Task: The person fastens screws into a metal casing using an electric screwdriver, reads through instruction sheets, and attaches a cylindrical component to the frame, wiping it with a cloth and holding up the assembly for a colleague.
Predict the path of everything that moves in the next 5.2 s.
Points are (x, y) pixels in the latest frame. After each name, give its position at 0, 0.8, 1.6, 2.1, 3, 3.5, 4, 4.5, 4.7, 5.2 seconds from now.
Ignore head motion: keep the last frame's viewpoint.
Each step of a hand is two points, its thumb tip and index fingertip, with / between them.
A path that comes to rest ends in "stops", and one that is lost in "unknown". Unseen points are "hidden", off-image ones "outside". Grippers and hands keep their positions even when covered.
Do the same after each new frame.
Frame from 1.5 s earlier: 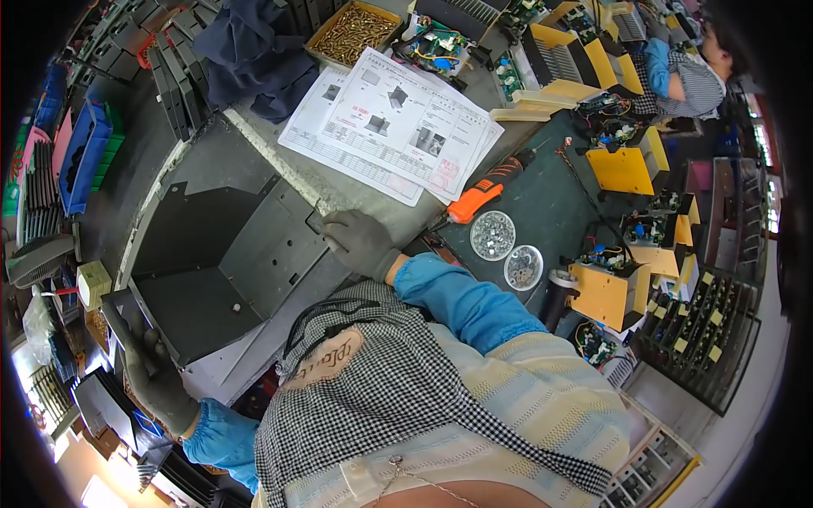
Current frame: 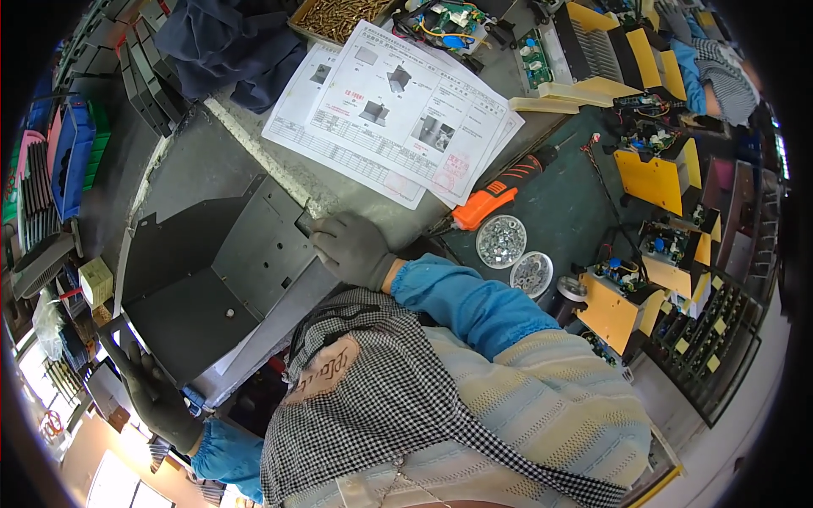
instruction sheet with casing diagrams: (406, 108) (406, 108) (406, 108) (405, 101) (436, 68) (458, 40) (465, 42) (444, 47) (441, 44) (399, 81)
instruction sheet with circuit board diagrams: (508, 128) (508, 128) (508, 128) (508, 128) (508, 128) (508, 128) (407, 121) (395, 135) (390, 136) (361, 146)
left hand: (124, 377)/(115, 343) (139, 428)/(132, 408) (183, 422)/(171, 414) (299, 361)/(289, 345) (334, 184)/(342, 179) (367, 139)/(379, 148) (387, 144)/(394, 162) (372, 157)/(386, 171) (369, 160)/(383, 172) (365, 167)/(383, 172)
right hand: (320, 250)/(317, 241) (322, 249)/(318, 243) (318, 271)/(319, 254) (419, 166)/(432, 136) (499, 150)/(493, 140) (517, 135)/(515, 116) (518, 132)/(518, 113) (512, 134)/(514, 117) (510, 135)/(511, 117) (445, 170)/(444, 154)

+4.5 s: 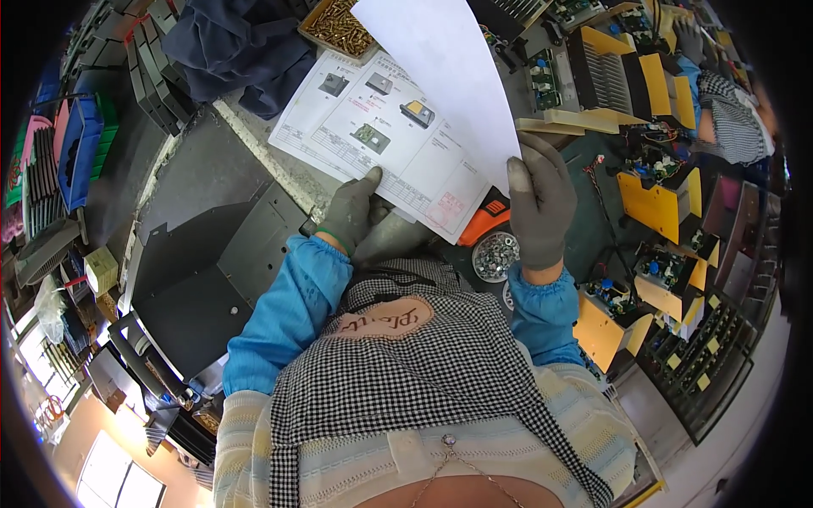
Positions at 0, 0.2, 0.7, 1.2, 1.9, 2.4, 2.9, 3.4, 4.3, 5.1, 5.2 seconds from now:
instruction sheet with casing diagrams: (451, 74) (448, 71) (405, 106) (392, 162) (358, 185) (353, 202) (347, 212) (346, 216) (342, 211) (390, 167) (395, 176)
instruction sheet with circuit board diagrams: (400, 146) (395, 146) (365, 156) hidden hidden (464, 188) hidden hidden hidden hidden hidden
instruction sheet with component photos: (314, 108) (314, 108) (314, 108) (314, 108) (314, 108) (314, 108) (314, 108) (360, 119) (396, 104) (442, 142) hidden
left hand: (376, 168)/(389, 182) (373, 171)/(386, 183) (369, 178)/(387, 182) (358, 189)/(389, 192) (341, 219)/(351, 215) (329, 238)/(337, 227) (325, 244)/(335, 226) (316, 253)/(330, 236) (289, 270)/(317, 240) (374, 207)/(380, 215) (379, 209)/(388, 219)
right hand: (512, 165)/(515, 147) (510, 165)/(513, 147) (444, 194)/(444, 178) (401, 241)/(407, 234) (481, 175)/(500, 148) (493, 150)/(486, 142) (498, 152)/(490, 147) (465, 135)/(456, 134) (444, 160)/(446, 141) (444, 202)/(445, 181) (452, 207)/(458, 188)

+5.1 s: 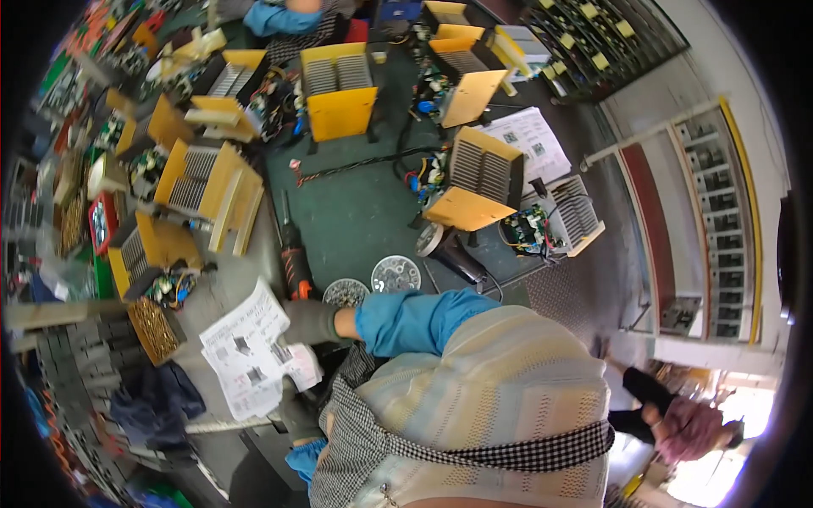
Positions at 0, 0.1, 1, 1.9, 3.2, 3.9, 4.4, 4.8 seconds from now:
instruction sheet with casing diagrams: (258, 356) (266, 356) (526, 404) (632, 177) (532, 147) (549, 148) stops
instruction sheet with component photos: (254, 307) hidden hidden (632, 164) hidden hidden hidden hidden
left hand: (283, 379)/(296, 374) (283, 378)/(299, 372) (332, 406)/(341, 391) (522, 296)/(511, 289) (523, 287)/(516, 285) (522, 278)/(520, 275) (530, 292)/(517, 288) (523, 299)/(508, 294)
right hand: (279, 340)/(273, 327) (290, 332)/(281, 318) (530, 348)/(522, 311) (631, 196)/(625, 185) (522, 136)/(518, 116) (552, 153)/(552, 138) (544, 153)/(544, 138) (572, 146)/(572, 131)

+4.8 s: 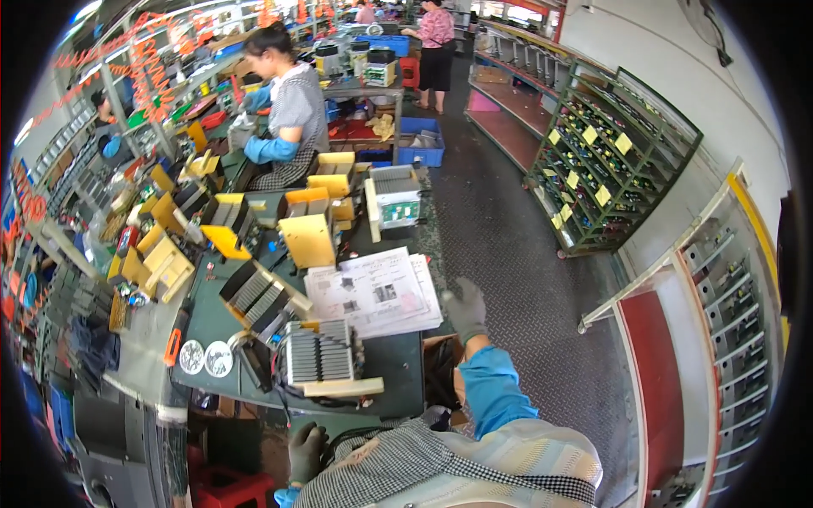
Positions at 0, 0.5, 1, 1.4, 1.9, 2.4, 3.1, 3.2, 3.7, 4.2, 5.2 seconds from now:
left hand: (314, 431)/(315, 425) (257, 483)/(261, 476) outside outside outside outside outside/(123, 500) (117, 507)/(123, 498) (106, 500)/(113, 494) (106, 504)/(115, 500) (109, 504)/(119, 504)
right hand: (444, 294)/(456, 278) (314, 380)/(317, 348) (139, 484)/(133, 480) (124, 494)/(119, 491) outside/(114, 503) (128, 507)/(118, 499) (111, 500)/(112, 489) (108, 493)/(114, 484) (157, 485)/(164, 480) (170, 437)/(177, 434) (94, 368)/(96, 349)

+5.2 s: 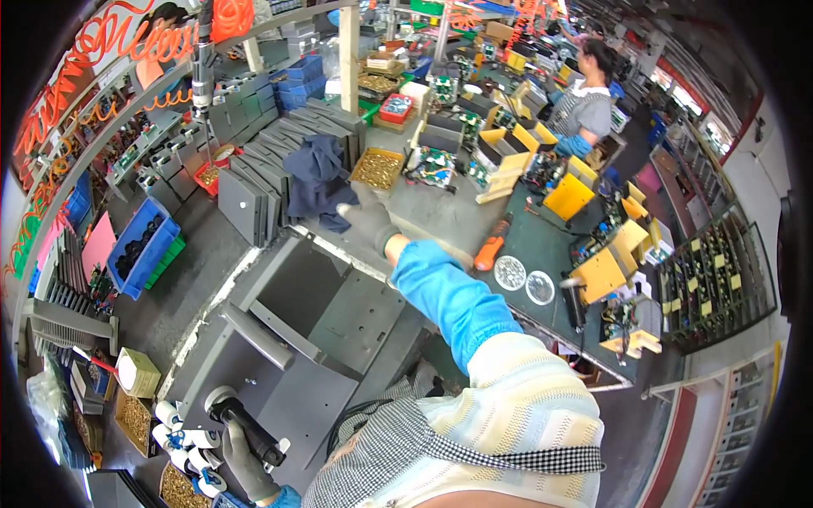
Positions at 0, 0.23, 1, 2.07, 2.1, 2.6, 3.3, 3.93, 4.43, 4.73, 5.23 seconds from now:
dark blue cloth: (319, 178) (316, 179) (385, 153) (286, 415) (280, 405) (273, 410) (285, 393) (336, 394) (438, 275) (407, 166) (379, 227)
left hand: (229, 427)/(244, 424) (229, 429)/(232, 424) (226, 429)/(225, 427) (246, 441)/(239, 408) (251, 442)/(236, 411) (256, 452)/(240, 431) (193, 409)/(197, 401) (184, 428)/(177, 414) (221, 412)/(241, 398) (220, 411)/(240, 404) (222, 419)/(231, 410)
right hand: (340, 210)/(351, 189) (331, 191)/(355, 157) (398, 114)/(393, 124) (282, 481)/(263, 476) (271, 476)/(257, 467) (243, 434)/(254, 421) (238, 398)/(236, 406) (269, 430)/(271, 425) (477, 200)/(457, 181) (437, 77)/(423, 64) (317, 257)/(318, 256)

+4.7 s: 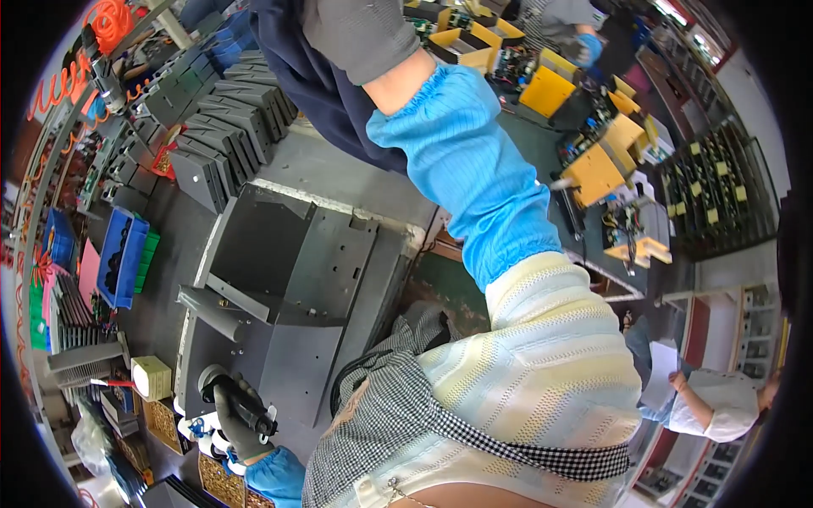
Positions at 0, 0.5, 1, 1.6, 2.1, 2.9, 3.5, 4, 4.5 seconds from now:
dark blue cloth: (324, 83) (338, 155) stops
gray metal casing assembly: (273, 305) (275, 301) (322, 403) (561, 405) (714, 327) (720, 250) (690, 225) (676, 226) (677, 223)
left hand: (213, 389)/(232, 377) (219, 397)/(228, 384) (281, 453)/(260, 430) (359, 483)/(342, 471) (680, 342)/(687, 317) (691, 230)/(700, 225) (661, 174)/(661, 184) (630, 189)/(634, 178) (667, 186)/(674, 188)
right hand: outside (257, 208)/(264, 205) (336, 251)/(300, 260) (637, 377)/(634, 346) (723, 404)/(731, 383) (748, 323)/(748, 310) (734, 273)/(732, 264) (725, 262)/(721, 255) (727, 258)/(724, 249)

